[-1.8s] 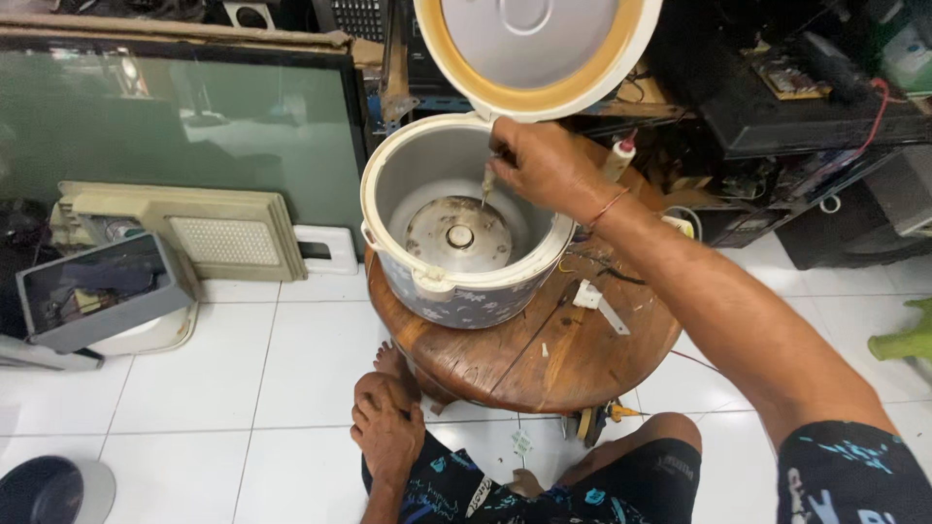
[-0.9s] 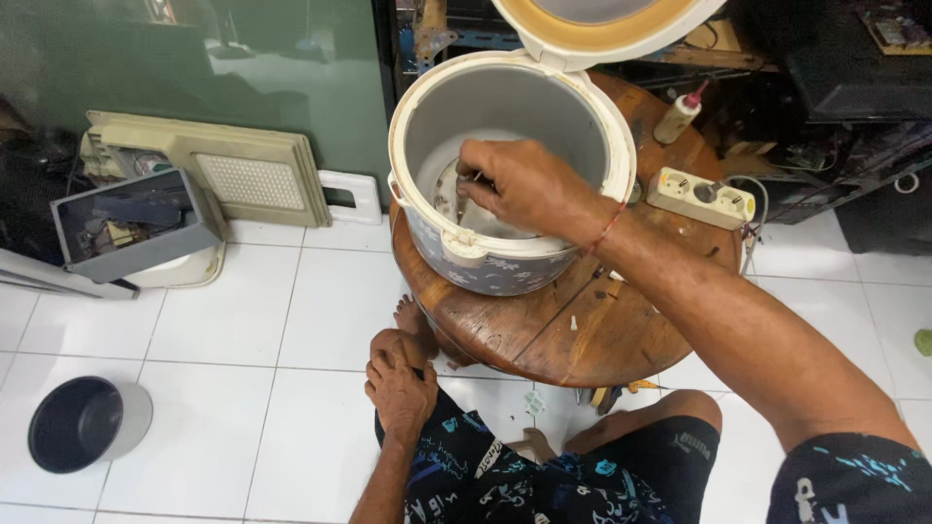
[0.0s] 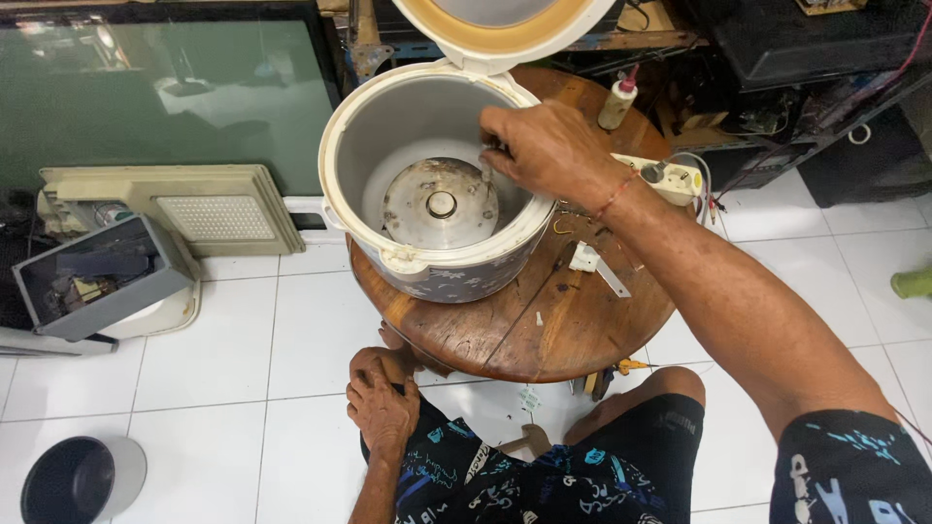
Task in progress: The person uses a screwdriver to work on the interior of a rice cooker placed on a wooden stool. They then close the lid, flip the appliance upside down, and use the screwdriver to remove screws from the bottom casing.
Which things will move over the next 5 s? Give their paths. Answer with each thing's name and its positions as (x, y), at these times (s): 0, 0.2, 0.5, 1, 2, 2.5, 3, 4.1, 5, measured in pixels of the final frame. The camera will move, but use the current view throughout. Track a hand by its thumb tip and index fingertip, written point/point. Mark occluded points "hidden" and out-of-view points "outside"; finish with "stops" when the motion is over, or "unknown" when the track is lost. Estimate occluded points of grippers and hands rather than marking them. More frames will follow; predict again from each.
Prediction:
rice cooker with white lid and grey floral body: (440, 182) (440, 182) (440, 182) (440, 182) hidden hidden (501, 179) (487, 164) (452, 180)
small clear-handled screwdriver: (486, 169) (467, 150) (425, 144) (404, 176) (668, 382) (665, 401) (661, 421) (639, 412) (660, 164)
right hand: (483, 163)/(496, 147) (462, 152)/(471, 136) (424, 152)/(429, 131) (399, 193)/(407, 171) (672, 423)/(649, 411) (695, 455)/(674, 443) (663, 434)/(641, 422) (634, 422)/(616, 414) (655, 171)/(672, 177)

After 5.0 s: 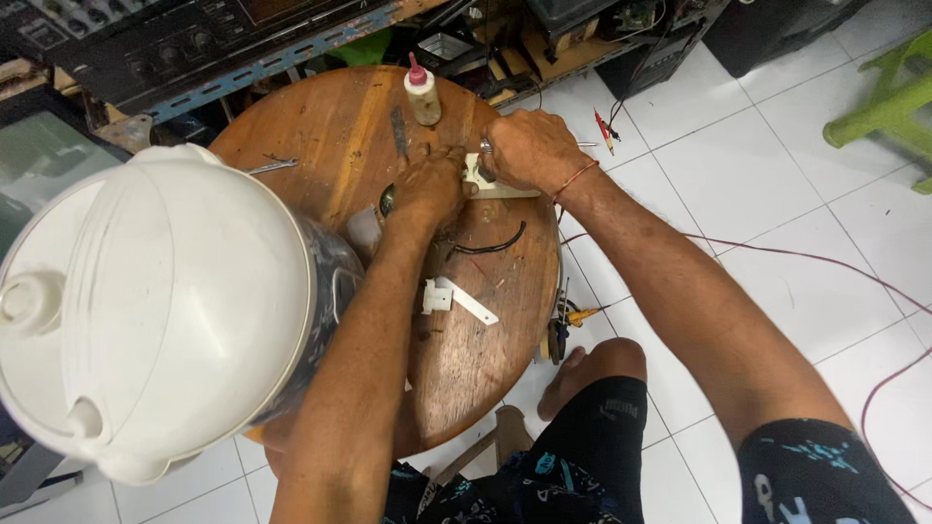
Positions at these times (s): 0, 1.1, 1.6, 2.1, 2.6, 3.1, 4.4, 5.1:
rice cooker with white lid and grey floral body: (172, 309) (172, 309) (172, 309) (172, 309) (172, 309) (180, 299) (210, 308) (217, 301)
small clear-handled screwdriver: (486, 151) (645, 285) (609, 315) (552, 307) (492, 297) (424, 345) (402, 346) (336, 193)
white plastic hinge cover: (437, 295) (437, 295) (437, 295) (429, 295) (456, 286) (374, 329) (359, 325) (301, 172)
grey power plug with cord: (488, 170) (617, 271) hidden hidden hidden hidden hidden hidden
left hand: (469, 187)/(466, 166) (490, 203)/(464, 148) (329, 511)/(309, 486) outside/(199, 517) outside/(132, 515) (19, 419)/outside outside outside/(131, 503)
right hand: (481, 163)/(507, 160) (634, 289)/(634, 286) (594, 313)/(594, 313) (446, 319)/(441, 289) (469, 307)/(477, 293) (378, 344)/(391, 332) (359, 345)/(366, 334) (292, 183)/(300, 179)

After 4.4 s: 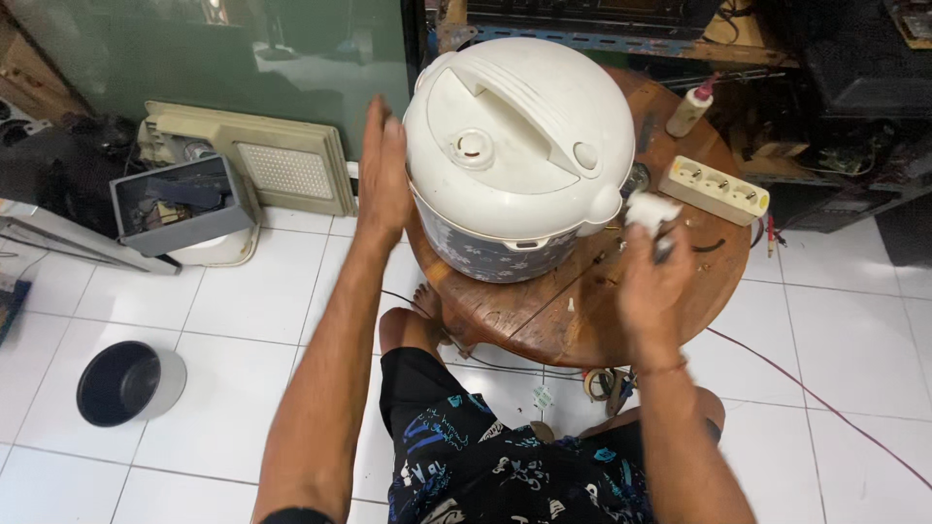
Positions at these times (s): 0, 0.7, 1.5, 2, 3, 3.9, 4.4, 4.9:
rice cooker with white lid and grey floral body: (518, 157) (513, 159) (508, 145) (499, 150) stops
small clear-handled screwdriver: (663, 247) (669, 122) (659, 149) (662, 212) (623, 307) (613, 294) (622, 294) (652, 311)
white plastic hinge cover: (650, 213) (661, 94) (646, 120) (648, 175) (599, 280) (597, 285) (608, 279) (615, 276)
left hand: (396, 128)/(375, 103) (491, 298)/(450, 236) (447, 248)/(433, 190) (506, 253)/(482, 239) (496, 256)/(486, 249) (510, 237)/(498, 242) (506, 242)/(497, 230) (481, 275)/(504, 166)
right hand: (629, 231)/(632, 228) (645, 100)/(649, 101) (632, 138)/(632, 140) (638, 192)/(634, 187) (589, 297)/(595, 308) (599, 301)/(602, 297) (603, 301)/(623, 286) (623, 300)/(610, 297)

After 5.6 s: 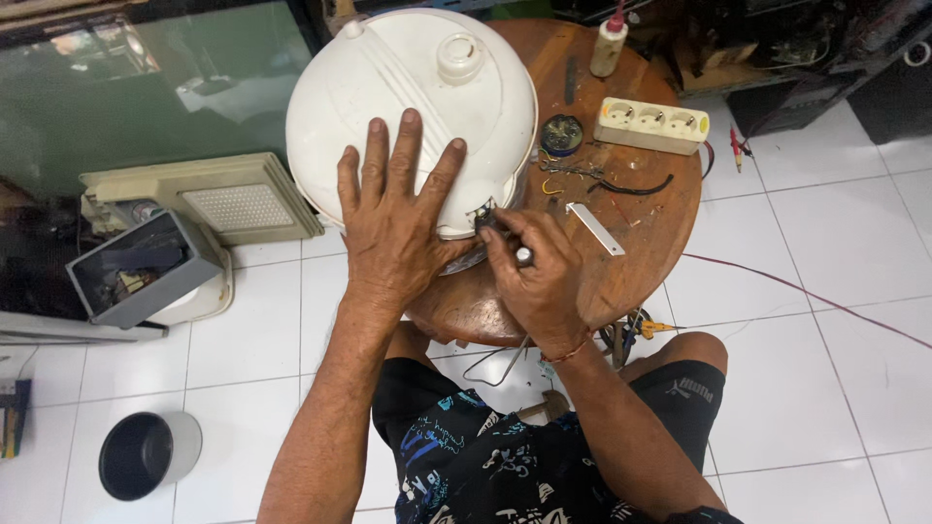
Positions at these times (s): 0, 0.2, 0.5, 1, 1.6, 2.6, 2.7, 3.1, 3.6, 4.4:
small clear-handled screwdriver: (521, 255) (518, 249) (510, 245) (516, 238) (540, 235) (602, 276) (588, 300) (568, 327) (566, 308) (521, 261)
white plastic hinge cover: hidden hidden hidden hidden hidden (569, 251) (549, 273) (525, 302) (515, 301) (490, 223)
left hand: (493, 232)/(458, 149) (490, 234)/(460, 150) (485, 221)/(458, 149) (478, 240)/(461, 151) (498, 244)/(463, 151) (483, 325)/(454, 278) (550, 337)/(516, 276) (528, 332)/(511, 282) (518, 325)/(516, 305) (450, 235)/(448, 157)
right hand: (484, 239)/(497, 224) (490, 226)/(496, 213) (489, 223)/(488, 216) (495, 223)/(499, 221) (506, 231)/(519, 216) (568, 275)/(589, 246) (551, 300)/(567, 269) (537, 317)/(535, 294) (532, 307)/(522, 283) (481, 244)/(504, 214)

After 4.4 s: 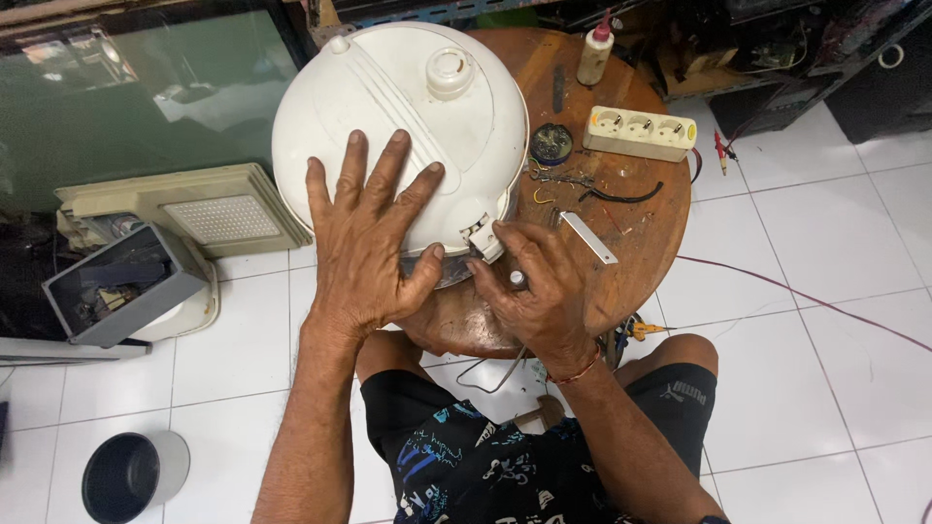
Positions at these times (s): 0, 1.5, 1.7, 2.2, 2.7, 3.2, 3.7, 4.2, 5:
small clear-handled screwdriver: (517, 278) (505, 276) (521, 263) (532, 214) (532, 217) (519, 215) (528, 233) (612, 215) (649, 265)
white plastic hinge cover: (485, 240) (476, 236) (475, 238) (480, 237) (472, 229) (470, 237) (472, 231) (472, 225) (435, 211)
left hand: (445, 255)/(441, 175) (453, 270)/(443, 176) (496, 287)/(444, 172) (500, 264)/(446, 176) (486, 252)/(443, 177) (481, 254)/(443, 182) (482, 249)/(440, 181) (483, 255)/(434, 177) (452, 246)/(388, 137)
right hand: (476, 262)/(499, 232) (471, 267)/(487, 229) (488, 261)/(486, 227) (489, 257)/(497, 214) (487, 242)/(485, 211) (476, 235)/(490, 217) (493, 238)/(489, 207) (581, 212)/(578, 180) (637, 267)/(633, 260)

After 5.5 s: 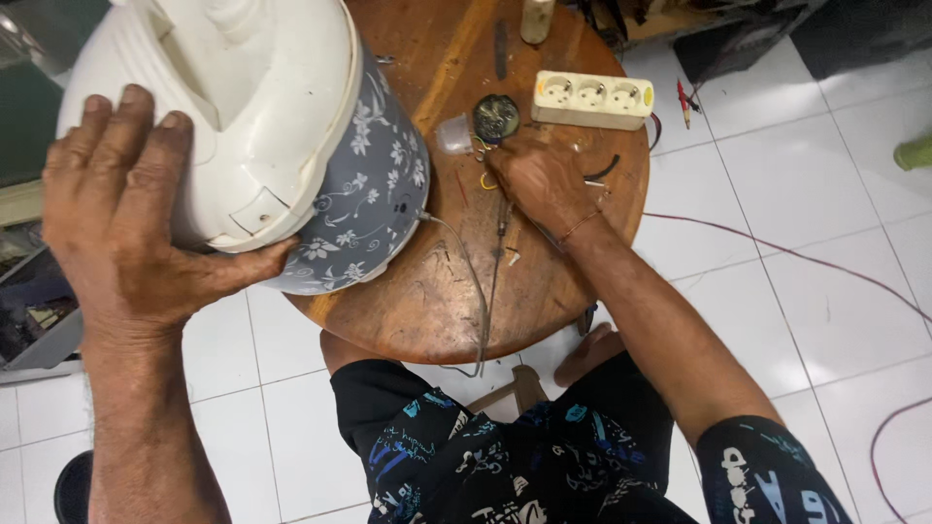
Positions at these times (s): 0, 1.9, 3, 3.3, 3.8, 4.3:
rice cooker with white lid and grey floral body: (248, 143) (184, 122) (214, 135) (226, 146) (219, 135) (176, 112)
small clear-handled screwdriver: hidden (767, 454) (546, 203) (515, 168) (512, 180) hidden
white plastic hinge cover: (259, 211) hidden (58, 77) (74, 92) (84, 83) (80, 85)
left hand: (299, 251)/(175, 128) (54, 94)/(82, 139) (130, 124)/(116, 105) (150, 145)/(152, 140) (162, 137)/(83, 99) (152, 127)/outside
right hand: (504, 175)/(508, 182) (595, 314)/(591, 305) (448, 203)/(438, 170) (493, 183)/(493, 179) (497, 182)/(500, 181) (442, 150)/(441, 149)

